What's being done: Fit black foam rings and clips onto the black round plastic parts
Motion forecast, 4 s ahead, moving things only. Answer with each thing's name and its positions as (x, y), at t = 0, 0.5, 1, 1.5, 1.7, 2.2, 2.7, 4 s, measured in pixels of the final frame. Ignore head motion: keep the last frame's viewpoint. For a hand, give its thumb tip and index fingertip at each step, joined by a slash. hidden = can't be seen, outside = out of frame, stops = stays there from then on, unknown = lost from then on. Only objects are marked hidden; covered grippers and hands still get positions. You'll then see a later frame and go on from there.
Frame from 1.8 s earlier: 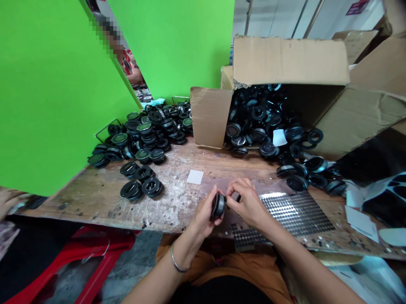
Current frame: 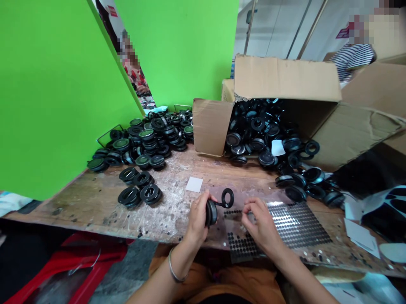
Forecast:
black round plastic part with hinged ring: (211, 212) (218, 216) (215, 212) (219, 232) (225, 249) (220, 203) (205, 181) (201, 183)
black round plastic part with hinged ring: (296, 194) (296, 194) (296, 194) (296, 194) (296, 194) (296, 194) (288, 177) (214, 206)
left hand: (209, 192)/(215, 201) (217, 194)/(221, 205) (212, 191)/(216, 200) (222, 201)/(232, 212) (219, 206)/(241, 217) (212, 191)/(213, 186) (210, 186)/(208, 175) (209, 199)/(209, 197)
right hand: (246, 214)/(243, 216) (238, 208)/(236, 210) (241, 222)/(228, 208) (238, 194)/(225, 193) (224, 220)/(214, 229) (227, 177)/(216, 195) (280, 184)/(283, 176) (226, 211)/(220, 199)

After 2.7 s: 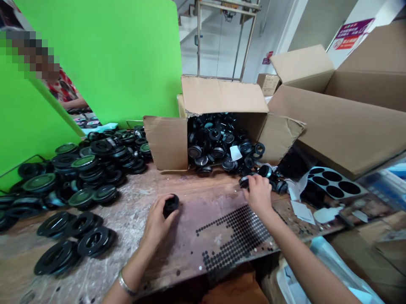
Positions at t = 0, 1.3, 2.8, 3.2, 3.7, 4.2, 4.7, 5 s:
black round plastic part with hinged ring: (246, 182) (177, 237) (177, 250) (168, 253) (148, 257) (157, 254) (170, 251) (174, 247)
left hand: (177, 210)/(174, 197) (173, 228)/(175, 225) (164, 225)/(182, 238) (161, 225)/(173, 244) (144, 227)/(158, 242) (150, 226)/(163, 239) (160, 223)/(171, 234) (162, 220)/(176, 228)
right hand: (243, 189)/(244, 181) (194, 236)/(185, 224) (195, 243)/(192, 249) (204, 247)/(195, 244) (200, 230)/(199, 236) (197, 230)/(195, 233) (200, 239)/(193, 237) (205, 236)/(196, 233)

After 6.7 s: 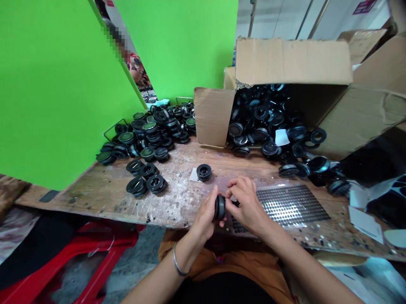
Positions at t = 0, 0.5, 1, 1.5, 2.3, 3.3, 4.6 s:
black round plastic part with hinged ring: (219, 207) (209, 205) (202, 199) (207, 201) (214, 205) (210, 224) hidden
black round plastic part with hinged ring: (289, 171) (289, 171) (289, 171) (289, 171) (289, 171) (289, 171) (271, 170)
left hand: (218, 186)/(225, 197) (208, 186)/(216, 195) (200, 182)/(207, 190) (204, 183)/(210, 190) (211, 185)/(218, 193) (198, 195)/(216, 198) (213, 173)/(208, 160)
right hand: (229, 196)/(228, 199) (239, 197)/(232, 193) (233, 195)/(229, 197) (231, 196)/(228, 198) (241, 206)/(233, 202) (209, 193)/(199, 196) (274, 174)/(274, 168)

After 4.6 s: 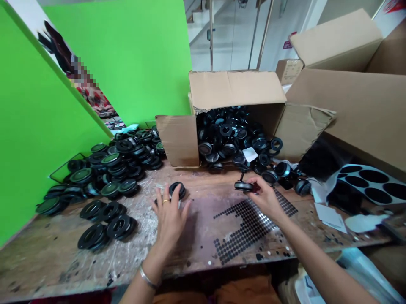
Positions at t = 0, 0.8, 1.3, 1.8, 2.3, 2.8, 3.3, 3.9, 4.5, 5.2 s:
black round plastic part with hinged ring: (244, 187) (186, 221) (184, 228) (189, 239) (195, 243) (197, 246) (191, 248) (192, 244) (197, 251) (193, 251)
left hand: (188, 201)/(182, 188) (188, 218)/(187, 211) (175, 208)/(184, 216) (175, 213)/(193, 228) (186, 224)/(200, 239) (187, 225)/(202, 242) (182, 222)/(196, 241) (183, 221)/(196, 239) (192, 229)/(202, 248) (186, 219)/(198, 240)
right hand: (247, 191)/(246, 184) (232, 214)/(229, 218) (231, 216)/(229, 217) (208, 231)/(205, 235) (208, 241)/(205, 246) (213, 244)/(209, 248) (212, 259)/(198, 246) (239, 215)/(237, 219) (214, 228)/(212, 232) (217, 239)/(208, 239)

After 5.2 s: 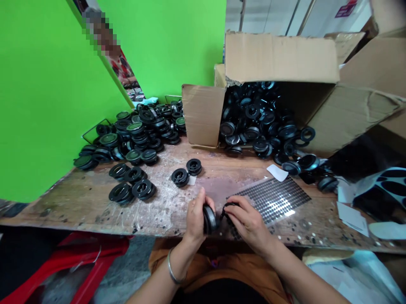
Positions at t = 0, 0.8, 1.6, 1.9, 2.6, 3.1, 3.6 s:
black round plastic part with hinged ring: (209, 219) (205, 205) (215, 211) (215, 212) (197, 206) (199, 206) (206, 211)
left hand: (205, 190)/(215, 211) (203, 186)/(214, 193) (211, 191)/(221, 202) (212, 192)/(222, 204) (196, 188)/(197, 194) (191, 188)/(197, 196) (198, 190)/(204, 198)
right hand: (233, 213)/(224, 211) (245, 195)/(243, 197) (224, 200)/(223, 203) (225, 204)/(220, 205) (230, 198)/(227, 201) (227, 202)/(224, 204) (226, 205)/(221, 205)

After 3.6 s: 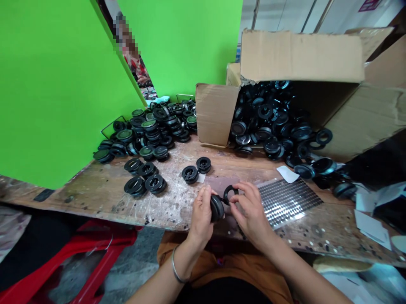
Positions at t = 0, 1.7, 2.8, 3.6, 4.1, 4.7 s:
black round plastic part with hinged ring: (216, 208) (215, 223) hidden (202, 177) stops
black round plastic part with hinged ring: (322, 166) (322, 166) (322, 166) (323, 163) (319, 157) (273, 174)
left hand: (209, 187)/(214, 195) (199, 182)/(207, 187) (199, 219)/(192, 200) (203, 182)/(204, 171) (224, 200)/(226, 194) (239, 196)/(233, 180)
right hand: (235, 204)/(230, 203) (223, 202)/(208, 206) (186, 199)/(191, 196) (308, 173)/(304, 165) (321, 159)/(321, 152) (272, 184)/(279, 177)

